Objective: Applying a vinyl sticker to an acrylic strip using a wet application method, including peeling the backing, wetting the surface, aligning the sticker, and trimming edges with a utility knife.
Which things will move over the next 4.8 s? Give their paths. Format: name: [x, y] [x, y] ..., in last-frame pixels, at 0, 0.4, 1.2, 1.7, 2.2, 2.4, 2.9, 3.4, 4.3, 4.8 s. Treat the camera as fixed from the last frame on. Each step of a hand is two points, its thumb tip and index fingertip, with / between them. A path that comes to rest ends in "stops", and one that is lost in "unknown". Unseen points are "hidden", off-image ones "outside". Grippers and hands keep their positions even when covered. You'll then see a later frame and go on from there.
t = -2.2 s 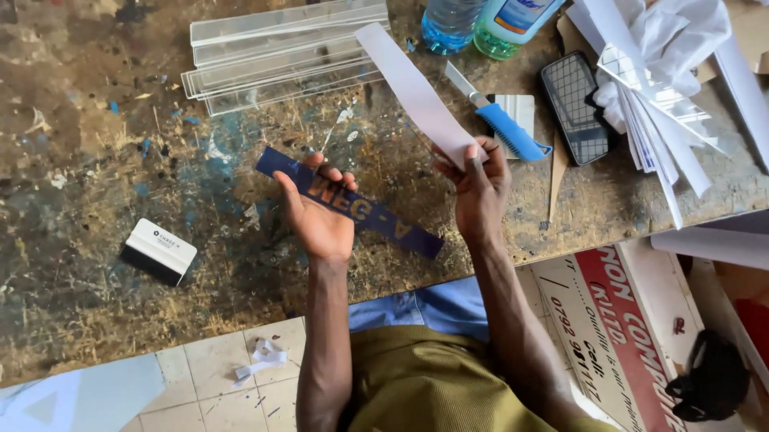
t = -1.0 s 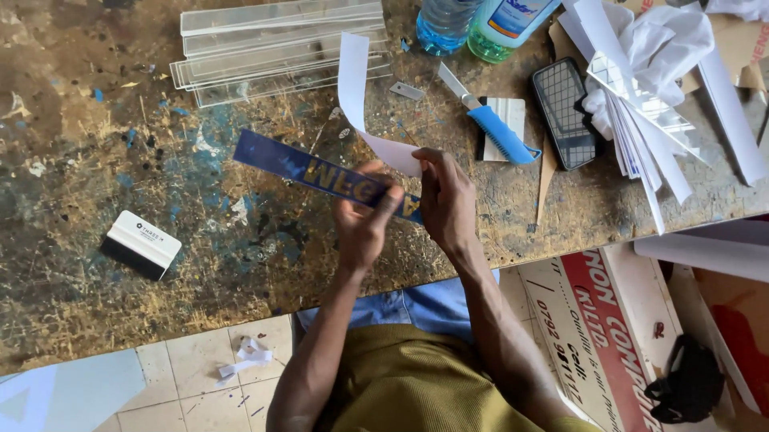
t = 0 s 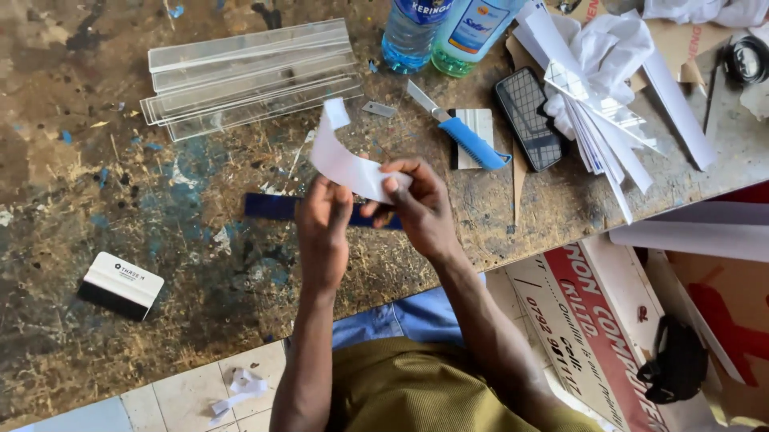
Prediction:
white vinyl strip: [336, 162] [309, 190] [332, 181] [344, 217] [335, 198] [319, 184] [372, 164] [360, 160] [333, 24] [333, 24]
left hand: [344, 184]/[359, 165] [275, 174]/[263, 157] [340, 157]/[349, 145] [265, 144]/[331, 118] [302, 150]/[286, 153] [292, 150]/[285, 155] [359, 189]/[377, 165] [353, 186]/[350, 171] [403, 189]/[399, 172] [504, 144]/[499, 134]
right hand: [390, 181]/[383, 173] [439, 176]/[420, 164] [377, 219]/[367, 211] [357, 238]/[355, 213] [407, 222]/[376, 196] [395, 219]/[383, 213] [419, 193]/[414, 183] [376, 205]/[368, 190] [431, 162]/[428, 144] [497, 141]/[503, 121]

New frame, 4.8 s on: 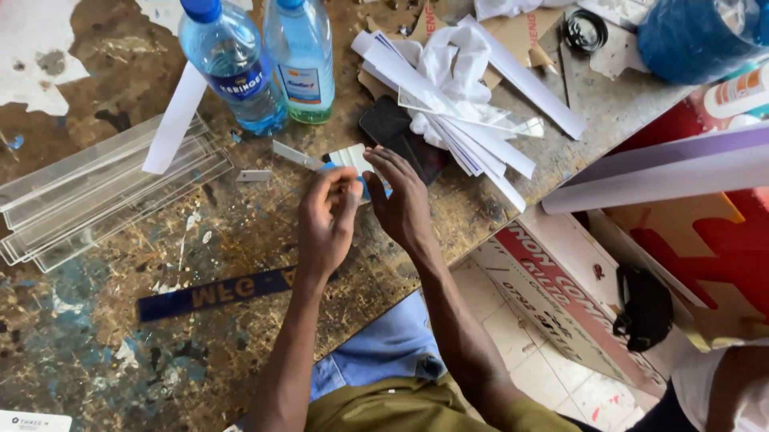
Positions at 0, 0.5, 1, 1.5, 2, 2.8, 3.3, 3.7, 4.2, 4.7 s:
blue acrylic strip with MFG-A lettering: [228, 292] [228, 292] [228, 292] [228, 292] [228, 292] [256, 278] [236, 291] [221, 244] [233, 248] [193, 273]
left hand: [357, 182]/[355, 172] [376, 54]/[374, 53] [392, 104]/[405, 107] [393, 117]/[378, 95] [388, 159]/[387, 153] [248, 288]/[239, 273] [285, 287]/[253, 252] [278, 290]/[288, 251] [118, 283]/[79, 245] [241, 285]/[223, 259]
right hand: [366, 173]/[363, 155] [395, 113]/[399, 86] [406, 120]/[413, 94] [435, 136]/[440, 124] [457, 151]/[456, 131] [311, 275]/[316, 255] [305, 285]/[299, 269] [318, 259]/[310, 244] [323, 254]/[316, 240] [295, 261]/[289, 250]

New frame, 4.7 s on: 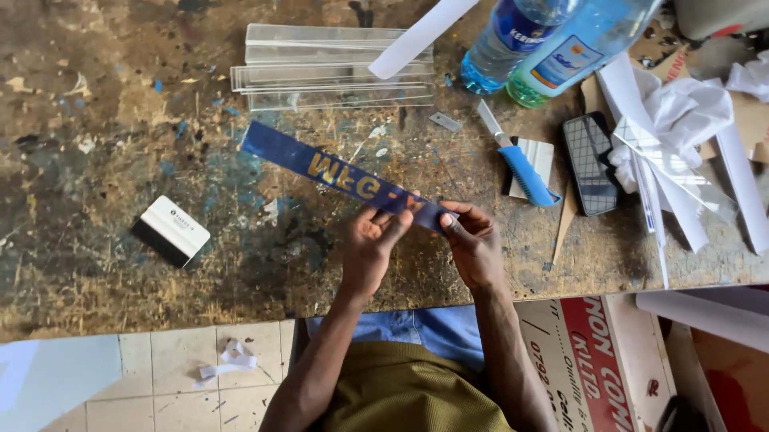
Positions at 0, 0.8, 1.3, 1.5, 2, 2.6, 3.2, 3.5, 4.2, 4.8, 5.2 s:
blue acrylic strip with MFG-A lettering: [348, 180] [359, 161] [326, 185] [339, 196] [355, 218] [357, 225] [340, 223] stops
white vinyl sticker strip: hidden hidden hidden hidden hidden hidden hidden hidden [741, 186] [764, 151] [709, 149]
white vinyl strip: [740, 174] [740, 174] [740, 174] [740, 174] [740, 174] [740, 174] [740, 174] [740, 174] [739, 167] outside [692, 148]
left hand: [410, 213]/[399, 183] [233, 223]/[224, 204] [290, 224]/[277, 222] [308, 225]/[303, 226] [335, 223]/[341, 216] [345, 215]/[344, 207] [464, 216]/[468, 208] [599, 217]/[600, 207] [696, 151]/[713, 146] [765, 128]/[753, 129] [671, 114]/[655, 118]
right hand: [444, 218]/[442, 206] [446, 209]/[444, 196] [418, 209]/[413, 199] [432, 212]/[427, 202] [445, 218]/[445, 205] [454, 219]/[450, 210] [507, 229]/[501, 221] [650, 205]/[659, 195] [694, 162]/[722, 139] outside/[764, 136] [726, 137]/[718, 135]

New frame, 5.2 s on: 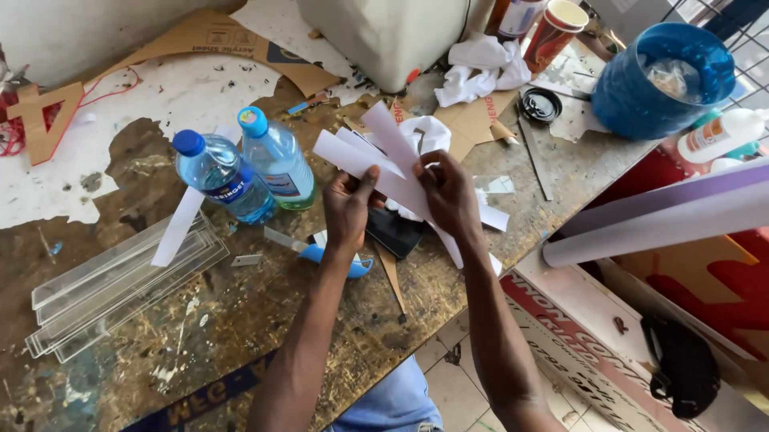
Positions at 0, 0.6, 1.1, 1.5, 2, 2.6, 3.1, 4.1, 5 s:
white vinyl sticker strip: [415, 178] [454, 161] [450, 169] [426, 187] [258, 350] outside outside outside outside
white vinyl strip: [402, 184] [404, 151] [393, 154] [401, 180] stops
left hand: [376, 168]/[376, 173] [389, 133]/[390, 146] [392, 162]/[381, 139] [368, 154]/[372, 163] [256, 313]/[280, 300] outside outside outside outside
right hand: [414, 166]/[414, 164] [460, 160]/[458, 162] [458, 174]/[455, 174] [434, 193]/[431, 189] [303, 300]/[296, 292] outside outside [229, 420]/[222, 427] [243, 426]/[250, 429]

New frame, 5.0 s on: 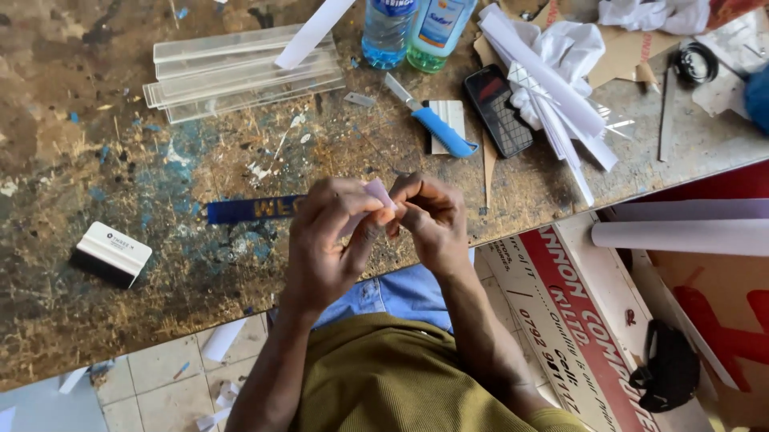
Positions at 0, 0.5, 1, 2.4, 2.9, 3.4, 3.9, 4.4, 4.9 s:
white vinyl sticker strip: [365, 210] [351, 246] [313, 189] [238, 93] [324, 82] [310, 91] [300, 95] [273, 76] [274, 64]
white backing paper strip: hidden hidden [378, 200] [519, 122] [592, 65] stops
plastic bottle of green soapy liquid: [441, 24] [441, 24] [441, 24] [441, 24] [441, 24] [476, 6] [421, 37] outside outside
left hand: [388, 213]/[382, 205] [350, 207]/[360, 208] [258, 187]/[268, 184] [189, 114]/[191, 88] [266, 56]/[275, 60] [262, 66]/[278, 69] [235, 79]/[246, 67] [193, 71]/[206, 51] [192, 63]/[201, 33]
right hand: [389, 205]/[387, 215] [366, 214]/[365, 223] [415, 208]/[408, 214] [559, 126]/[543, 102] [426, 60]/[494, 18] [430, 59]/[512, 7] [494, 14]/outside outside outside

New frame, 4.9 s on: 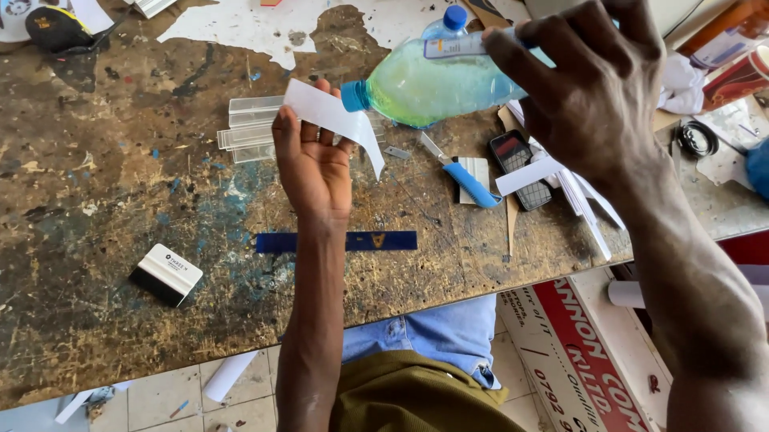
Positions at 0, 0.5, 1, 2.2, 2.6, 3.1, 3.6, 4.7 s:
white vinyl sticker strip: [346, 120] [323, 109] [321, 125] [315, 92] [331, 89] [322, 96] [305, 118] [233, 152]
plastic bottle of green soapy liquid: [459, 77] [479, 102] [461, 131] [475, 125] [471, 129] [457, 143] [445, 174] [356, 172]
left hand: [286, 116]/[293, 94] [270, 109]/[294, 80] [279, 120]/[299, 101] [267, 48]/[294, 35] [276, 39]/[305, 25] [270, 43]/[294, 27] [247, 74]/[265, 51] [166, 121]/[188, 95]
right hand: [506, 26]/[494, 34] [529, 82]/[507, 64] [520, 136]/[486, 109] [507, 111]/[503, 100] [520, 123]/[502, 109] [499, 144]/[483, 123] [485, 164]/[461, 149] [386, 145]/[362, 148]

